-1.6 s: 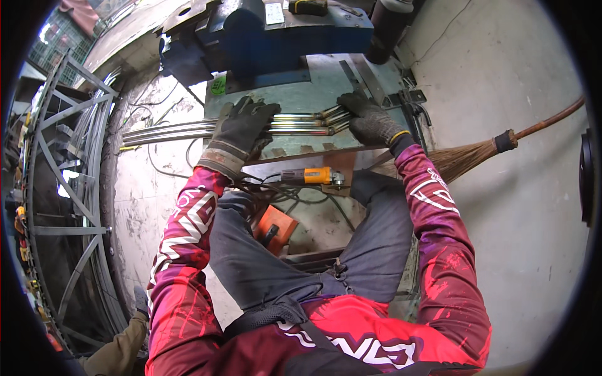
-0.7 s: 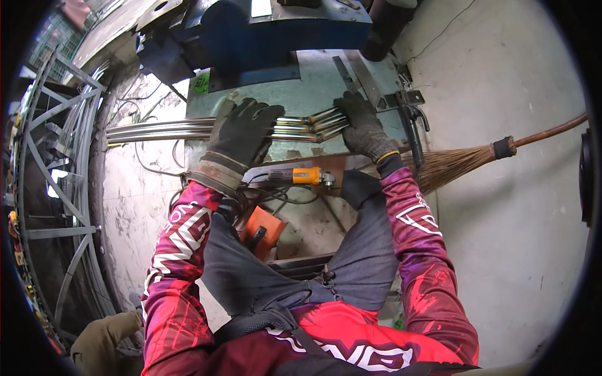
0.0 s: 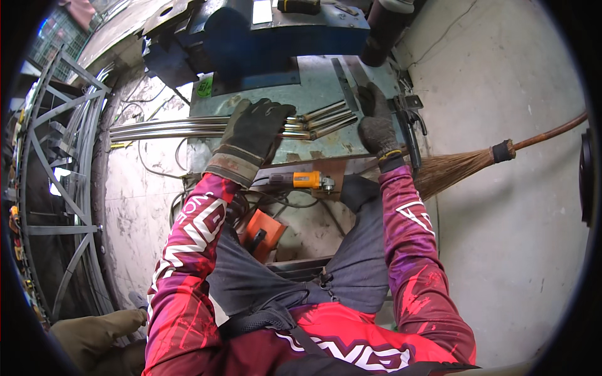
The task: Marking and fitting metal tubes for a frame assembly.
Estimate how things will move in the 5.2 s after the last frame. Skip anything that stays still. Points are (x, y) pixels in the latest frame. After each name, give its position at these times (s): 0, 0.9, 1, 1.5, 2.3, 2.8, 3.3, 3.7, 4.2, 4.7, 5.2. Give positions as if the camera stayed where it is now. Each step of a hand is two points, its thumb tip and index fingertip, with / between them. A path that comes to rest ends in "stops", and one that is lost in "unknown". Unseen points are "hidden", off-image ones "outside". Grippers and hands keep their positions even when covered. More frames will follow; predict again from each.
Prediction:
bundle of bent steel tubes: (232, 126) (229, 125) (226, 125) (221, 124) (211, 124) (217, 123) (216, 125) (220, 126) (221, 126) (221, 124) (212, 126)
left hand: (280, 131)/(291, 109) (274, 128)/(285, 106) (275, 126)/(285, 106) (272, 122)/(282, 106) (261, 130)/(271, 106) (269, 127)/(271, 120) (270, 134)/(274, 112) (269, 132)/(276, 104) (265, 135)/(273, 112) (270, 132)/(277, 105) (273, 130)/(278, 106)
right hand: (359, 118)/(361, 85) (336, 127)/(347, 112) (335, 126)/(346, 111) (340, 121)/(345, 96) (334, 126)/(325, 114) (331, 132)/(330, 120) (336, 129)/(333, 123) (343, 120)/(343, 103) (335, 125)/(344, 98) (335, 124)/(341, 96) (340, 119)/(339, 97)

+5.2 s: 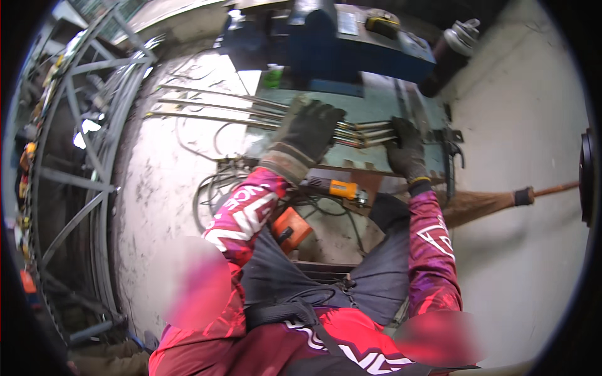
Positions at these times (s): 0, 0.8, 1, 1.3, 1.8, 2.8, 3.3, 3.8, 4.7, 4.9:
bundle of bent steel tubes: (273, 117) (283, 121) (284, 121) (289, 121) (286, 122) (271, 126) (278, 122) (287, 126) (286, 126) (291, 126)
left hand: (334, 135)/(343, 113) (336, 138)/(350, 115) (344, 142)/(361, 118) (319, 128)/(331, 98) (332, 144)/(337, 114) (322, 144)/(334, 118) (334, 145)/(346, 119) (331, 141)/(344, 116) (324, 145)/(342, 118) (326, 144)/(341, 117)
right hand: (390, 139)/(393, 118) (397, 141)/(399, 116) (394, 144)/(398, 115) (394, 145)/(401, 114) (392, 145)/(401, 114) (388, 143)/(387, 114) (404, 148)/(408, 120) (397, 145)/(401, 119) (398, 139)/(391, 126) (407, 132)/(407, 120)

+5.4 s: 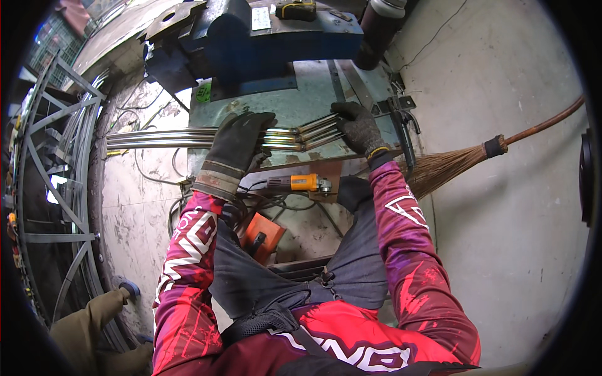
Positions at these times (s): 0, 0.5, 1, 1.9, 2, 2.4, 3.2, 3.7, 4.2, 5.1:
bundle of bent steel tubes: (227, 137) (223, 138) (227, 136) (218, 136) (220, 136) (214, 136) (214, 137) (217, 137) (212, 138) (231, 138)
right hand: (339, 120)/(334, 107) (339, 120)/(333, 107) (349, 107)/(346, 96) (340, 115)/(333, 107) (343, 119)/(336, 111) (339, 117)/(332, 110) (342, 127)/(332, 111) (346, 130)/(330, 111) (344, 130)/(329, 109) (351, 126)/(343, 98)

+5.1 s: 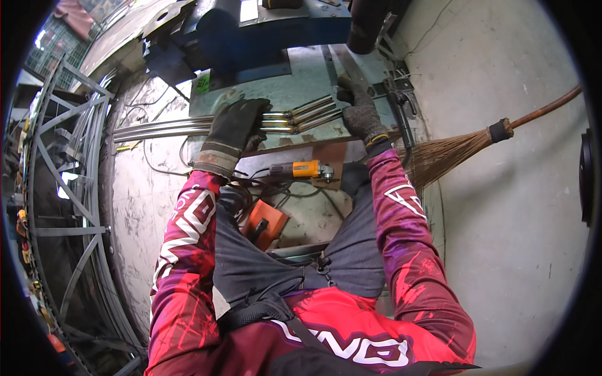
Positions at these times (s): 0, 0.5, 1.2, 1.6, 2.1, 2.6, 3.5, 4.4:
bundle of bent steel tubes: (228, 123) (228, 123) (213, 122) (217, 123) (222, 126) (236, 128) (256, 126) (256, 130)
left hand: (261, 130)/(267, 104) (262, 129)/(269, 102) (272, 125)/(273, 99) (281, 126)/(283, 101) (224, 130)/(229, 109) (239, 133)/(248, 112) (266, 131)/(274, 111) (245, 140)/(252, 115)
right hand: (349, 109)/(339, 82) (355, 112)/(349, 78) (340, 120)/(326, 91) (338, 114)/(325, 95) (330, 116)/(321, 96) (352, 121)/(341, 99) (364, 247)/(363, 233) (362, 246)/(358, 234)

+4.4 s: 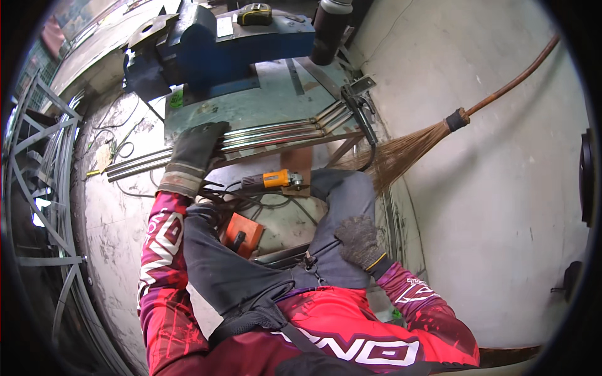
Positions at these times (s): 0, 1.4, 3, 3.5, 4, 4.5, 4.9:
bundle of bent steel tubes: (230, 142) (248, 136) (233, 141) (239, 141) (232, 141) stops
black welding electrode holder: (358, 112) (408, 208) (360, 240) (377, 239) stops
left hand: (220, 152)/(226, 128) (210, 141)/(217, 124) (208, 147)/(209, 131) (212, 152)/(218, 129) (217, 152)/(219, 126) stops
right hand: (341, 242)/(336, 232) (392, 222)/(404, 218) (366, 252)/(370, 248) (270, 342)/(242, 346) (242, 369)/(217, 371) (245, 372)/(221, 373) outside

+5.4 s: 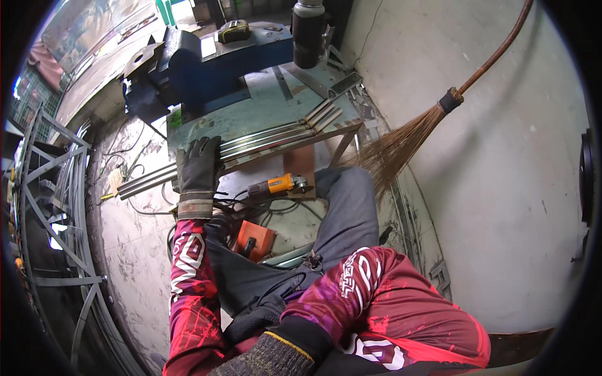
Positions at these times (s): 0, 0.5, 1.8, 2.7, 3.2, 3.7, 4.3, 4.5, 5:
bundle of bent steel tubes: (230, 150) (228, 153) (207, 161) stops
leather work glove: hidden hidden hidden (247, 241) (363, 153) (311, 61) (232, 36) stops
left hand: (221, 163)/(219, 137) (225, 162)/(219, 135) (268, 208)/(273, 196) (254, 239)/(267, 198) (194, 234)/(192, 222) (234, 218)/(232, 209) (237, 219)/(235, 206) stops
right hand: (257, 368)/(235, 360) (344, 202)/(344, 191) (373, 188)/(377, 181) (306, 176)/(307, 172) (426, 112)/(419, 109) (397, 45)/(387, 49) (287, 60)/(280, 61) (283, 93)/(285, 89) (263, 79)/(271, 77)

